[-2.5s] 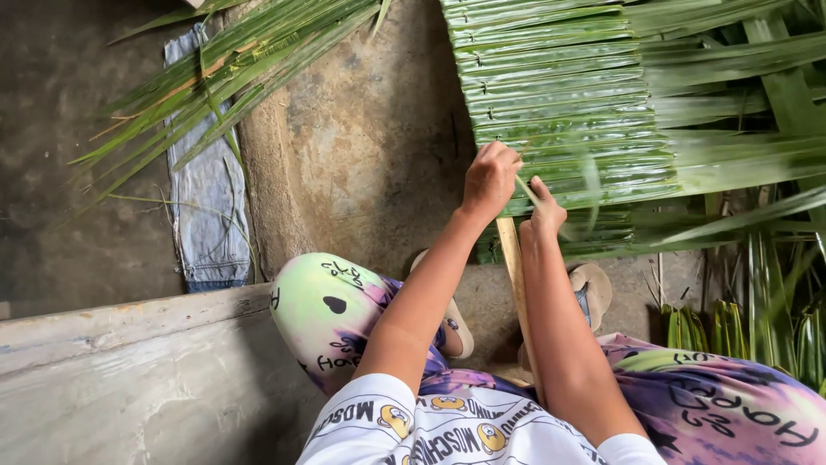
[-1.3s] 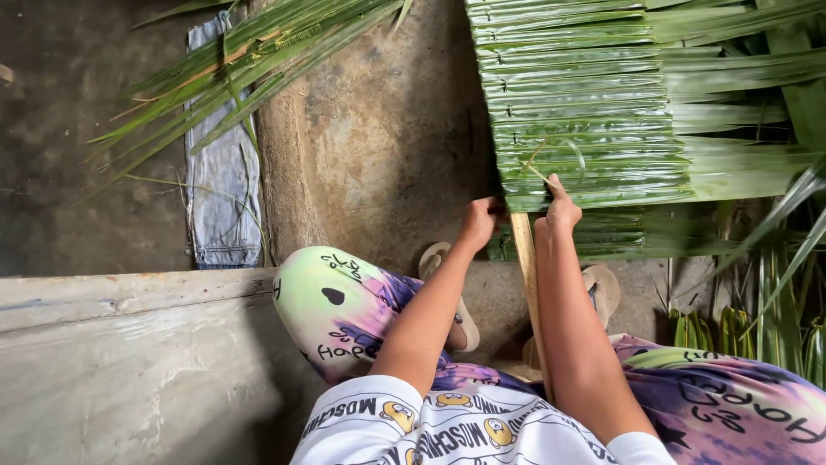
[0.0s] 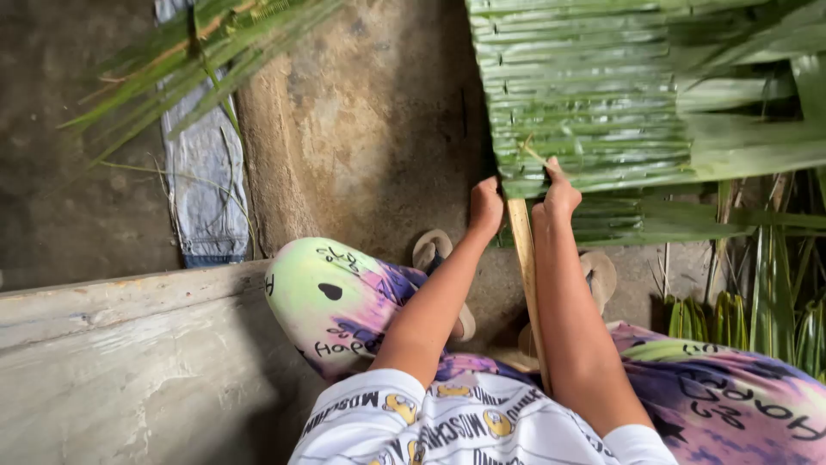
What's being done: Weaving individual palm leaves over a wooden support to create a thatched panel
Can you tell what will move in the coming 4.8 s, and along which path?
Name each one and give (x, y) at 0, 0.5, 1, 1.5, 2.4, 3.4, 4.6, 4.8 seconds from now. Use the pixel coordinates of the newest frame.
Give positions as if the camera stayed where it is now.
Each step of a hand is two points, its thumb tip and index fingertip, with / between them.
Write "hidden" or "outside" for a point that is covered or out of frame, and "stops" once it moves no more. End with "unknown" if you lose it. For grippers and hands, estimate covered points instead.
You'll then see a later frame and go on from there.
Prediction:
thin green stitching strip: (565, 138) (565, 132) (591, 111) (559, 92) (562, 72) (585, 140) (618, 159) (618, 159)
thatched palm panel on a wooden slat: (577, 88) (578, 80) (572, 63) (566, 81) (572, 74) (572, 72) (556, 92) (551, 97)
left hand: (500, 176)/(503, 170) (530, 175)/(523, 173) (591, 118)/(589, 110) (542, 11)/(552, 25) (540, 172)/(548, 172) (589, 237)/(579, 252) (449, 279)/(438, 248) (467, 293)/(455, 260)
right hand: (553, 155)/(557, 167) (541, 158)/(545, 172) (538, 156)/(544, 167) (532, 172)/(532, 182) (532, 164)/(541, 182) (552, 153)/(548, 172) (527, 261)/(523, 262) (520, 272)/(521, 272)

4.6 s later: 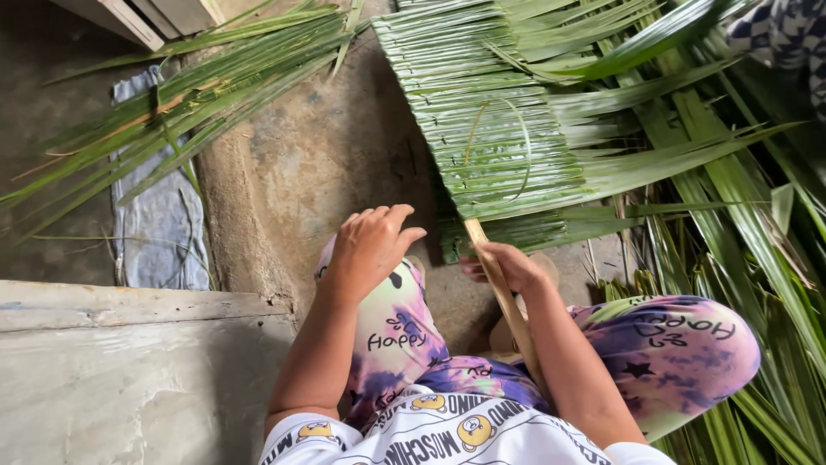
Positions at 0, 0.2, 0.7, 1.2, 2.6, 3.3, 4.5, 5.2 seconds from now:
thatched palm panel on a wooden slat: (480, 110) (477, 112) (493, 109) (494, 100) stops
long green palm leaves, stacked pair: hidden hidden hidden hidden outside outside (690, 417) outside
left hand: (420, 235)/(409, 213) (437, 242)/(424, 221) (431, 239)/(421, 226) (431, 234)/(420, 215) (400, 217)/(395, 200) (398, 212)/(395, 195) (370, 202)/(368, 185) (376, 203)/(372, 187)
right hand: (479, 241)/(476, 247) (476, 250)/(476, 252) (487, 242)/(496, 231) (768, 343)/(773, 334) (702, 390)/(708, 376) (690, 365)/(703, 350) (695, 364)/(692, 360) (648, 369)/(676, 361)

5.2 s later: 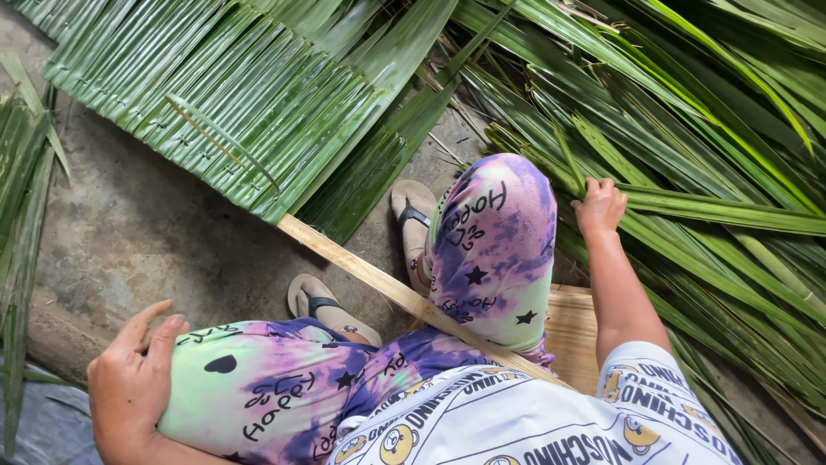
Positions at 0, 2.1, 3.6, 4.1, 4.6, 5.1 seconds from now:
long green palm leaves, stacked pair: (652, 265) (191, 88) (268, 241) (277, 225) (276, 223) (298, 206)
left hand: (173, 324)/(163, 307) (208, 323)/(199, 316) (305, 214)/(287, 197) (313, 215)/(298, 198) (309, 218)/(296, 198) (307, 214)/(295, 195)
right hand: (575, 203)/(590, 179) outside (366, 121)/(309, 130) (336, 129)/(307, 131) (324, 135)/(310, 129) (351, 139)/(363, 131)

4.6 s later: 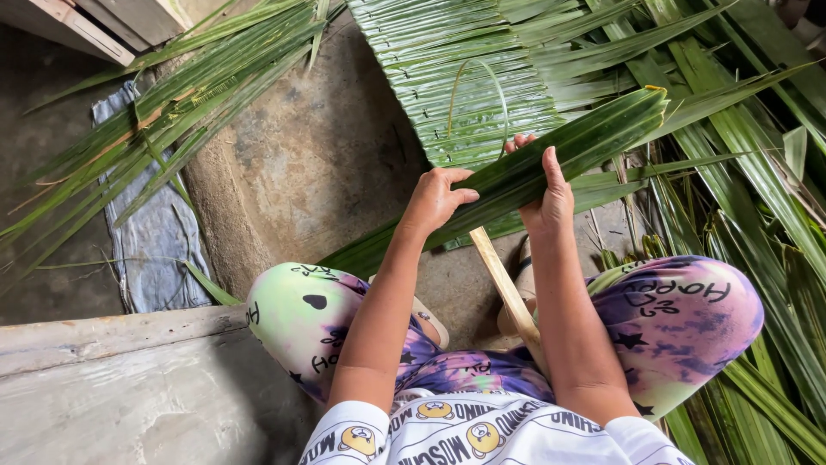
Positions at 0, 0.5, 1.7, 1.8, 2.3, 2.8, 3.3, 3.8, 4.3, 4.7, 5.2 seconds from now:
long green palm leaves, stacked pair: (497, 185) (494, 185) (448, 219) stops
left hand: (478, 199)/(478, 179) (476, 196)/(474, 176) (455, 206)/(453, 198) stops
right hand: (549, 148)/(533, 137) (536, 164)/(544, 164) (507, 179)/(514, 196) (497, 182)/(502, 199) (506, 181)/(508, 198) (504, 181)/(508, 196) (503, 182)/(513, 199) (503, 181)/(519, 201) (503, 181)/(514, 197) (505, 182)/(516, 198) (487, 190)/(493, 205)

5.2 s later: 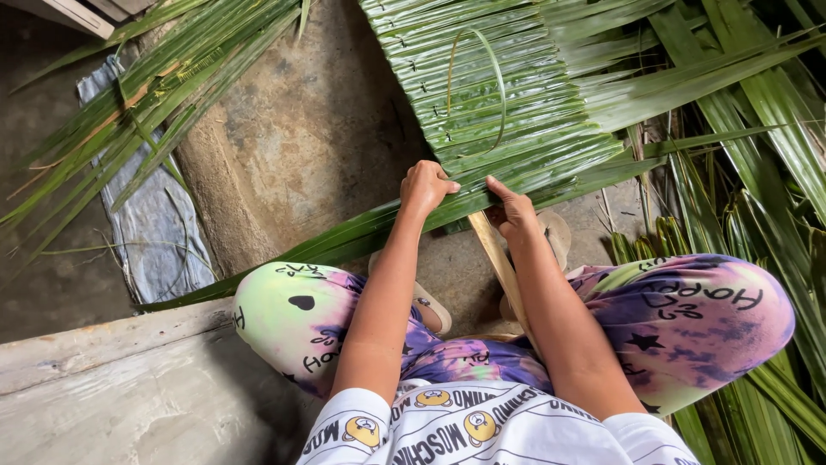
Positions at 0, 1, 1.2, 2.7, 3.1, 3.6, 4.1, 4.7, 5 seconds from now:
long green palm leaves, stacked pair: (445, 207) (444, 207) (444, 208) (445, 204) (445, 204) (446, 209) (461, 198) (470, 195) (473, 193)
left hand: (456, 189)/(450, 184) (456, 189)/(449, 184) (456, 189)/(449, 185) (457, 183)/(447, 185) (457, 183)/(448, 184) (456, 186)/(436, 181) (454, 185)/(429, 186) (464, 183)/(450, 195) (466, 176)/(452, 182)

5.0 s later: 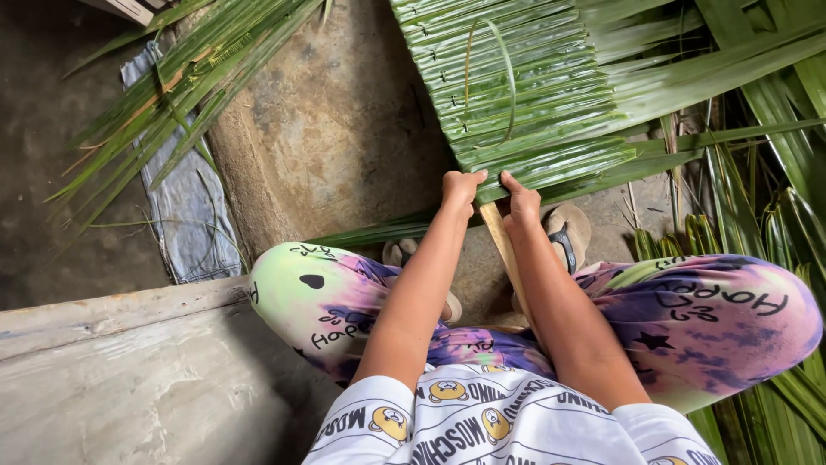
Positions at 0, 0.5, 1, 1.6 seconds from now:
long green palm leaves, stacked pair: (489, 189) (495, 187) (574, 139) (590, 161)
left hand: (483, 171)/(469, 177) (498, 166)/(479, 167) stops
right hand: (503, 165)/(513, 178) (502, 169)/(511, 193) (510, 166)/(524, 174) (561, 139)/(565, 155)

